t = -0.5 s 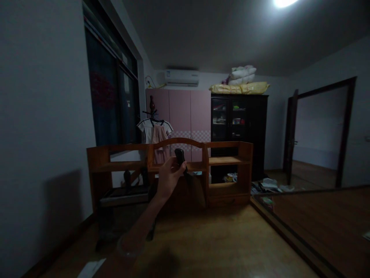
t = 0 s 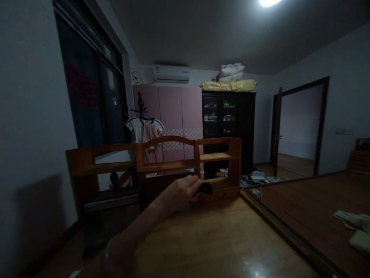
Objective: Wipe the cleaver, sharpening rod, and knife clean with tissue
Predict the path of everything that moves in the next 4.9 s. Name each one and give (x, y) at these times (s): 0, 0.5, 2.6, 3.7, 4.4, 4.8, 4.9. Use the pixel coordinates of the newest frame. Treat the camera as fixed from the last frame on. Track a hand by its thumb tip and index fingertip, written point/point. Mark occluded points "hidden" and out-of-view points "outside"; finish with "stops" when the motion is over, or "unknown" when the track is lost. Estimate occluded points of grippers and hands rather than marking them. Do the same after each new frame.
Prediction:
steel cleaver with black handle: (209, 184) (187, 236) (192, 249) stops
white tissue: (75, 274) (75, 274) (119, 252) (186, 215) (179, 219) stops
left hand: (198, 191)/(201, 186) (221, 262)/(218, 262) (121, 257)/(120, 261) (188, 232)/(193, 225) (184, 219)/(185, 217) unknown

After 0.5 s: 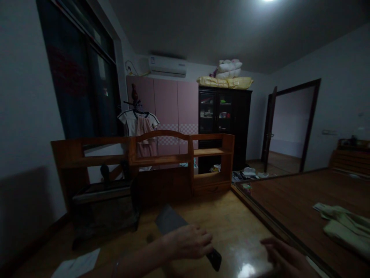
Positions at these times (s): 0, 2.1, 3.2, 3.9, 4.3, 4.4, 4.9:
steel cleaver with black handle: (178, 225) (182, 237) stops
white tissue: (77, 265) (110, 240) (176, 204) (169, 208) (167, 206) (167, 207) (165, 210)
left hand: (208, 247)/(206, 247) (112, 246)/(111, 249) (179, 222)/(184, 216) (176, 210)/(177, 208) unknown
right hand: (259, 244)/(254, 244) (202, 194)/(192, 190) (197, 197)/(186, 194) (181, 216)/(179, 200) (183, 215)/(182, 200) (183, 216)/(181, 201) (189, 208)/(184, 201)

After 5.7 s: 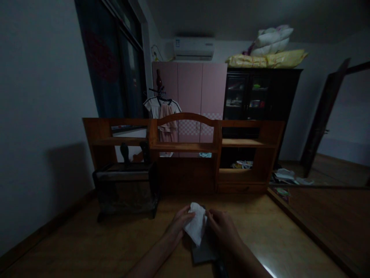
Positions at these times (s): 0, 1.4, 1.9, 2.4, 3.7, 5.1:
white tissue: (195, 222) (197, 218) (196, 215) (198, 213) (207, 210) (201, 212)
left hand: (196, 214)/(196, 208) (196, 212)/(195, 205) (194, 216)/(189, 200) (196, 215)/(190, 201) (205, 223)/(208, 207) (200, 224)/(206, 209)
right hand: (208, 213)/(208, 222) (220, 210)/(217, 205) (214, 212)/(213, 206) (210, 214)/(210, 215) (204, 214)/(201, 213) unknown

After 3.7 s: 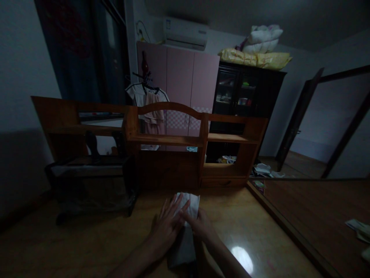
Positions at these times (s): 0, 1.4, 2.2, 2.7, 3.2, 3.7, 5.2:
steel cleaver with black handle: (185, 245) hidden (182, 247) (177, 250) (178, 244) (178, 242) (181, 245)
white tissue: (187, 205) (181, 208) (183, 202) (178, 202) (176, 202) (176, 201) (178, 204)
left hand: (184, 219)/(189, 203) (179, 220)/(187, 204) (183, 216)/(188, 198) (181, 213)/(186, 196) (172, 207)/(177, 193) (171, 205)/(174, 193) (182, 216)/(186, 202)

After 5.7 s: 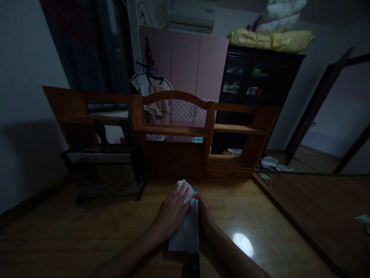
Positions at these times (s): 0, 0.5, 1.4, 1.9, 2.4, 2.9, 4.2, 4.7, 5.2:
steel cleaver with black handle: (188, 229) (188, 228) (189, 232) (189, 233) (187, 228) (181, 240) hidden (190, 227) (191, 228)
white tissue: (184, 191) (184, 191) (188, 193) (190, 198) (185, 192) (190, 193) (185, 193) (191, 200) (192, 199)
left hand: (189, 205)/(191, 189) (187, 204)/(191, 190) (192, 209)/(196, 193) (194, 212)/(202, 199) (187, 206)/(195, 192) (190, 206)/(197, 191) (186, 202)/(192, 189) (195, 217)/(204, 203) (192, 215)/(199, 202)
right hand: (195, 196)/(192, 195) (195, 194)/(188, 194) (199, 189)/(189, 189) (201, 190)/(191, 193) (199, 189)/(190, 188) (194, 196)/(187, 193) unknown

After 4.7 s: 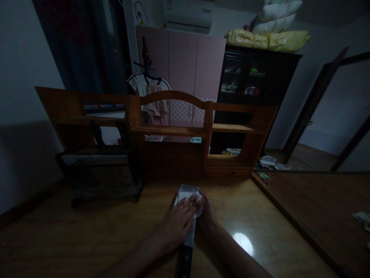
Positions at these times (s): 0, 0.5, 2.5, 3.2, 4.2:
steel cleaver with black handle: (189, 229) (190, 230) hidden (194, 210) (196, 212)
white tissue: (190, 202) (191, 201) (175, 193) (182, 192) (191, 195)
left hand: (193, 219)/(203, 204) (191, 217)/(198, 203) (185, 207)/(186, 191) (186, 207)/(190, 192) (193, 210)/(195, 191)

